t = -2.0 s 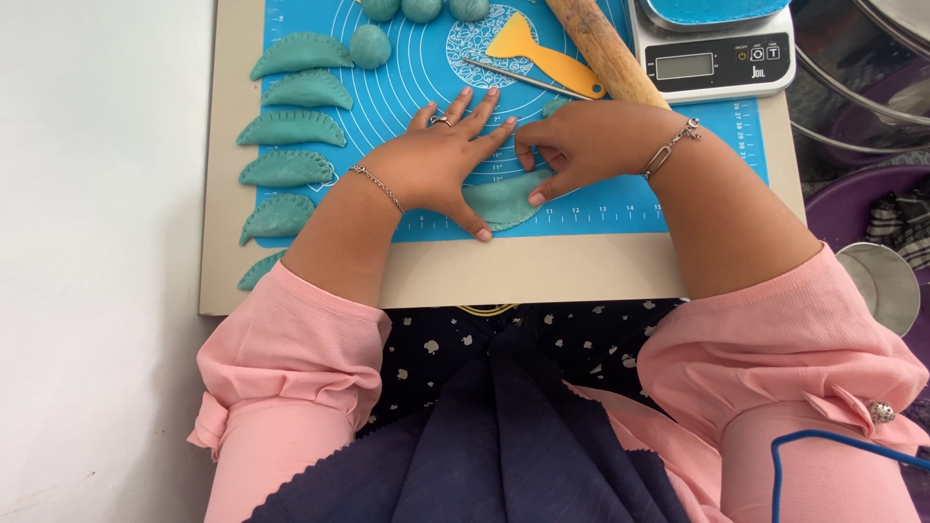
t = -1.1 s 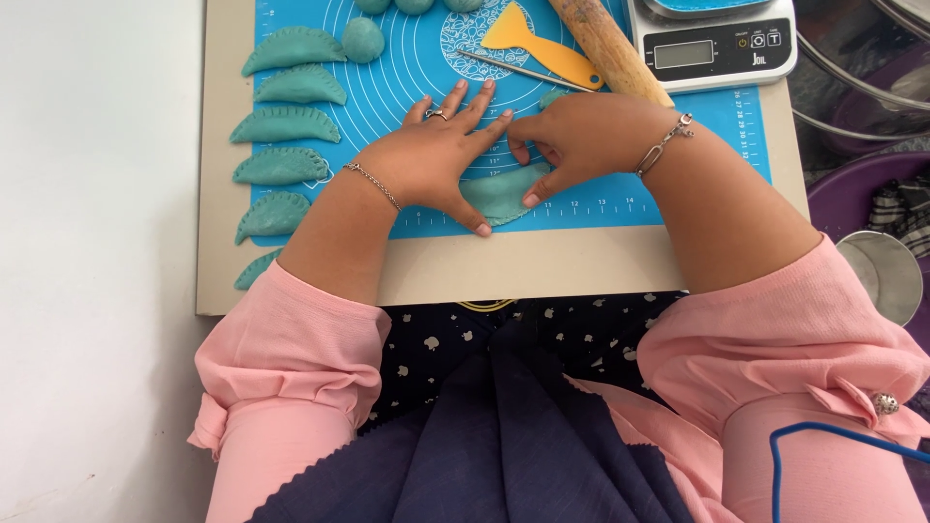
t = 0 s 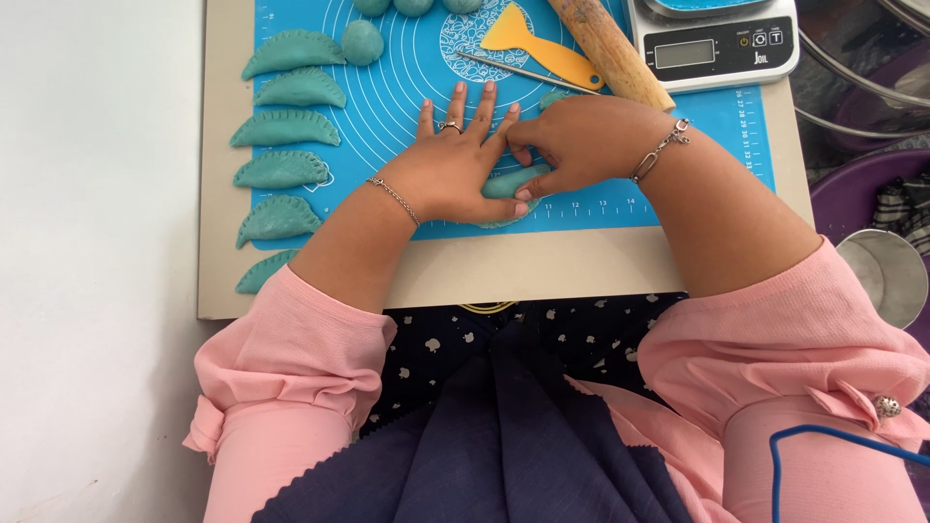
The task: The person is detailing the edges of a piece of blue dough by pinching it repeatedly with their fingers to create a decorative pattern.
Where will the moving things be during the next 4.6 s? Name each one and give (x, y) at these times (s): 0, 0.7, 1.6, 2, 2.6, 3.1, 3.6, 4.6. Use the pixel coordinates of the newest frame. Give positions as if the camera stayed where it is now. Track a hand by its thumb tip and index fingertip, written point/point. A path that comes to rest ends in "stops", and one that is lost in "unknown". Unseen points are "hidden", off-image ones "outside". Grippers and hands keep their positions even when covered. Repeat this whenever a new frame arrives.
left hand: (531, 209)/(520, 107) (532, 211)/(522, 108) (512, 217)/(519, 112) (511, 224)/(521, 113) (502, 224)/(521, 115) (507, 229)/(521, 113) (503, 226)/(521, 113) (497, 228)/(520, 113)

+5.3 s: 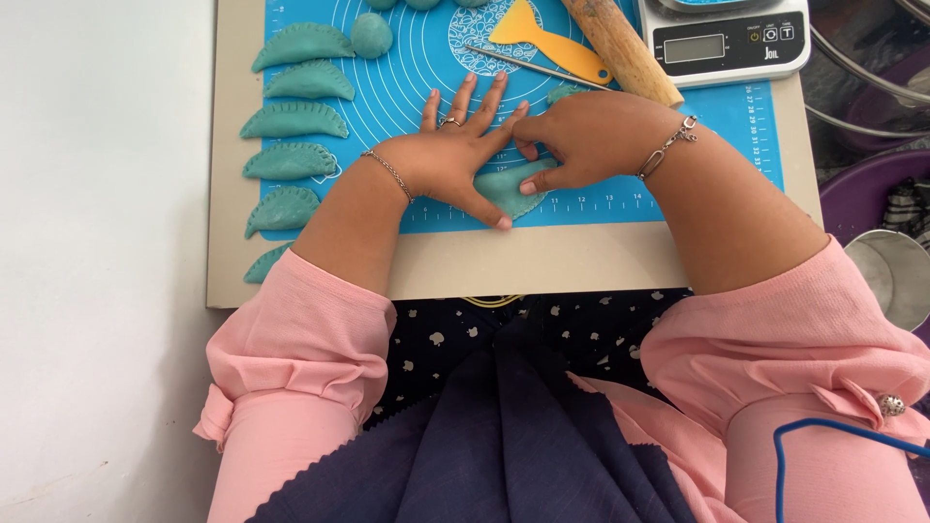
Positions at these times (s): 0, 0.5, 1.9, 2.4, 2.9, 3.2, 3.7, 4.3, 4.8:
left hand: (508, 235)/(529, 106) (498, 235)/(530, 108) (493, 236)/(526, 112) (498, 232)/(528, 112) (503, 219)/(527, 109) (499, 230)/(528, 111) (499, 231)/(529, 112) (469, 227)/(523, 114) (488, 214)/(525, 118)
right hand: (524, 191)/(536, 159) (525, 192)/(536, 159) (510, 222)/(524, 156) (515, 218)/(533, 159) (515, 216)/(533, 159) (516, 212)/(531, 161) stops

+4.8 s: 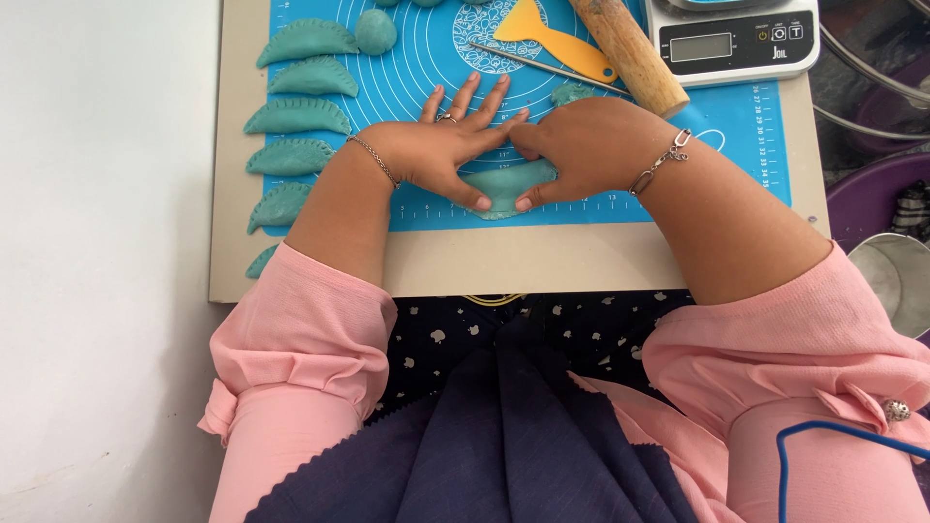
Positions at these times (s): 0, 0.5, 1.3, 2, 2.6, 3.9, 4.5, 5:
left hand: (490, 212)/(529, 115) (474, 211)/(526, 114) (468, 207)/(508, 97) (463, 205)/(481, 83) (457, 178)/(474, 72) (436, 181)/(468, 73) (435, 178)/(470, 77) (438, 173)/(470, 80)

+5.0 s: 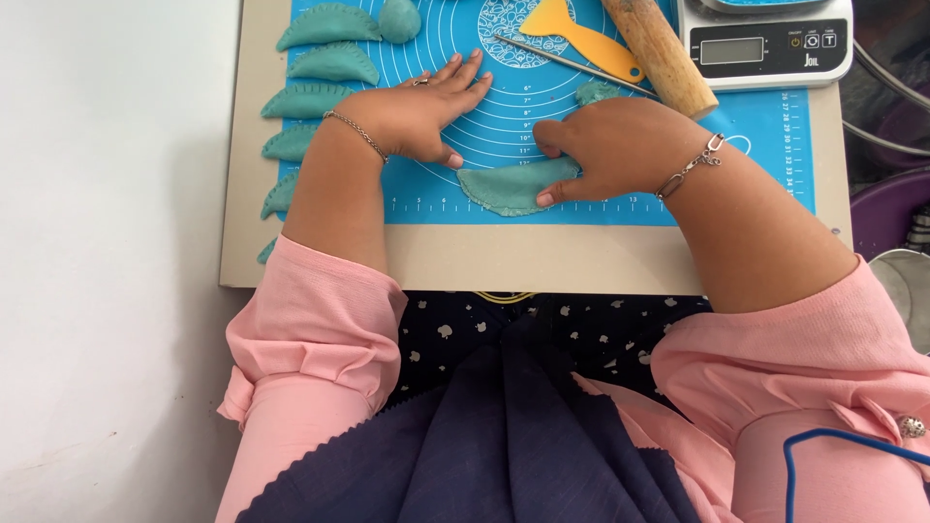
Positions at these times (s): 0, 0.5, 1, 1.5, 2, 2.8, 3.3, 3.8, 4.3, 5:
left hand: (454, 167)/(492, 74) (464, 184)/(494, 75) (467, 192)/(495, 74) (466, 188)/(495, 76) (470, 200)/(495, 77) (468, 204)/(496, 77) (481, 207)/(498, 77) (492, 215)/(499, 77) (487, 97)/(518, 78) (500, 97)/(515, 83)
right hand: (541, 202)/(559, 159) (541, 203)/(557, 159) (541, 203)/(557, 159) (541, 203)/(557, 158) (541, 202)/(557, 159) (543, 203)/(557, 159) (543, 203)/(557, 159) (544, 176)/(560, 157) (525, 215)/(514, 168) (518, 206)/(495, 174)

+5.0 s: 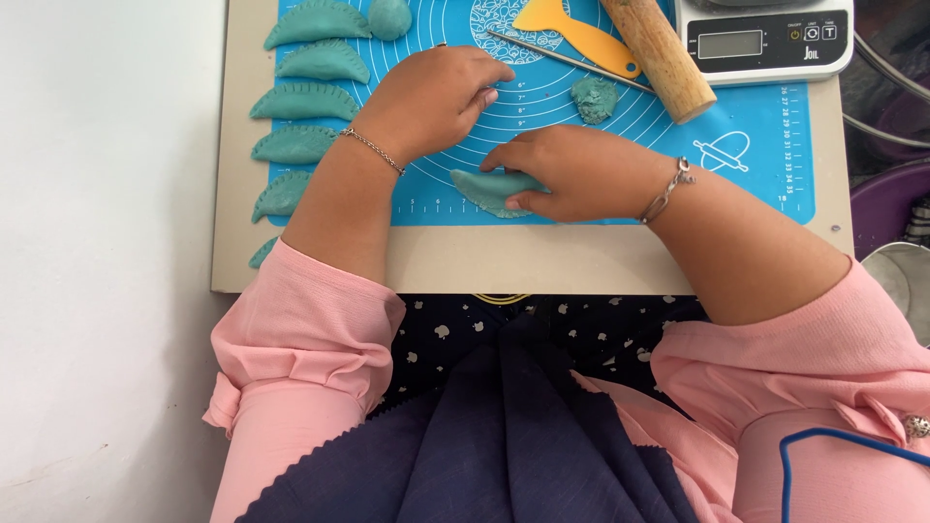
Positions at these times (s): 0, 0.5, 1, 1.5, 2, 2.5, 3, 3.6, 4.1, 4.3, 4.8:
teal crescent dough dumpling: (504, 189) (520, 96) (545, 63) (538, 78) (512, 143) stops
left hand: (493, 94)/(508, 79) (475, 118)/(503, 115) (535, 109)/(520, 127) (521, 91)/(501, 119) (504, 128)/(460, 142) (507, 141)/(495, 130) (523, 144)/(501, 132) (515, 125)/(502, 130) (516, 112)/(506, 117) (519, 115)/(507, 123) (519, 118)/(506, 129)
right hand: (513, 206)/(488, 173) (515, 126)/(517, 70) (531, 73)/(543, 29) (541, 71)/(560, 25) (535, 131)/(535, 117) (546, 115)/(545, 116) (528, 135)/(533, 119) (527, 125)/(530, 124) (524, 118)/(529, 117) (522, 124)/(528, 122) (525, 113)/(528, 117)

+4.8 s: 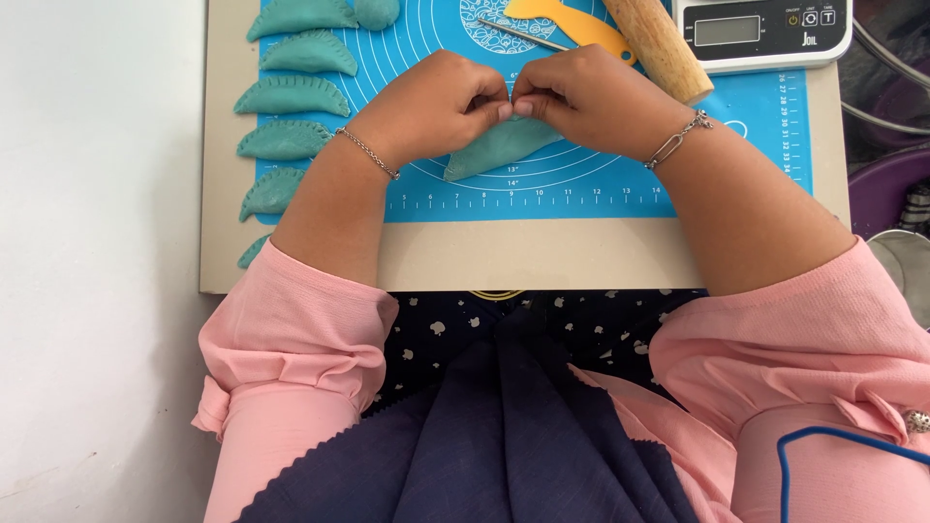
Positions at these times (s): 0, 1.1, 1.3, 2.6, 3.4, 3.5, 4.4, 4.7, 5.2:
teal crescent dough dumpling: (504, 141) (503, 143) (503, 140) (502, 117) stops
left hand: (511, 110)/(499, 121) (517, 123)/(487, 129) (508, 120)/(492, 126) (483, 95)/(483, 97) (503, 80)/(499, 86) (506, 86)/(500, 93) (511, 89)/(496, 90) (504, 84)/(496, 88) (511, 100)/(501, 91)
right hand: (517, 104)/(521, 109) (520, 119)/(520, 115) (530, 109)/(520, 112) (520, 98)/(514, 101) (525, 108)/(526, 103) (522, 113)/(526, 106) (525, 87)/(523, 94) (518, 93)/(520, 95) (527, 80)/(522, 89)

